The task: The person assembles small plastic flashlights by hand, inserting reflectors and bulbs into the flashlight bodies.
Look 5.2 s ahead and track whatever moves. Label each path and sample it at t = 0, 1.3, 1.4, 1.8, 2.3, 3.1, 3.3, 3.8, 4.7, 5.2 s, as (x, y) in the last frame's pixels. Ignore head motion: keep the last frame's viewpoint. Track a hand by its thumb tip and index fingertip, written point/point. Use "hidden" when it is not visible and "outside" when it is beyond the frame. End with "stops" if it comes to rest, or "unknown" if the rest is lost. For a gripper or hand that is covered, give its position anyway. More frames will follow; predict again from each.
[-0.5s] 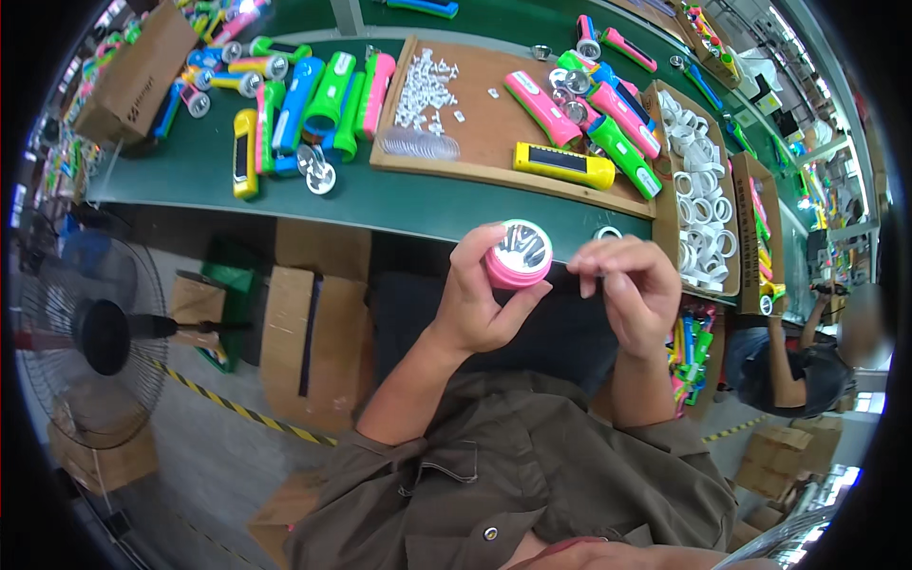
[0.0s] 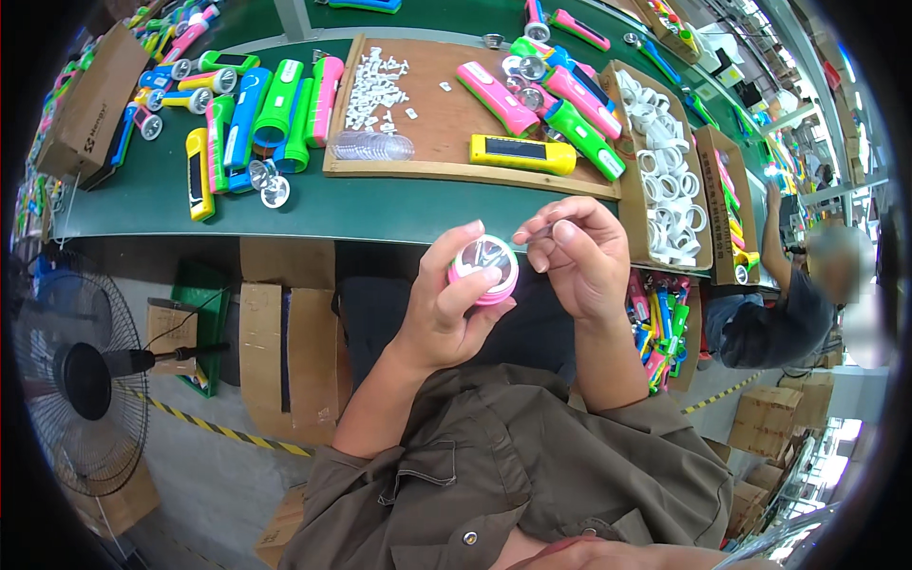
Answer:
pink flashlight: (483, 274) (504, 285) (505, 285) (501, 279) (510, 271) (497, 335) (502, 345) (503, 350) (503, 352) (540, 281)
clear plastic lens: (530, 239) (513, 266) (513, 267) (508, 260) (516, 248) (502, 315) (509, 325) (514, 330) (510, 336) (544, 269)
white plastic ring: (576, 228) (576, 228) (576, 228) (576, 228) (576, 228) (576, 228) (576, 228) (576, 228) (574, 230) (594, 234)
left hand: (510, 301)/(492, 270) (524, 312)/(498, 242) (523, 312)/(498, 243) (522, 305)/(500, 243) (532, 291)/(509, 237) (512, 350)/(490, 304) (519, 367)/(492, 312) (512, 378)/(492, 317) (507, 379)/(502, 332) (540, 307)/(540, 273)
right hand: (563, 227)/(554, 214) (532, 287)/(527, 283) (530, 291)/(524, 288) (514, 297)/(515, 279) (522, 279)/(529, 259) (507, 340)/(515, 316) (508, 352)/(520, 327) (507, 365)/(527, 331) (569, 248)/(582, 217) (602, 253)/(598, 206)

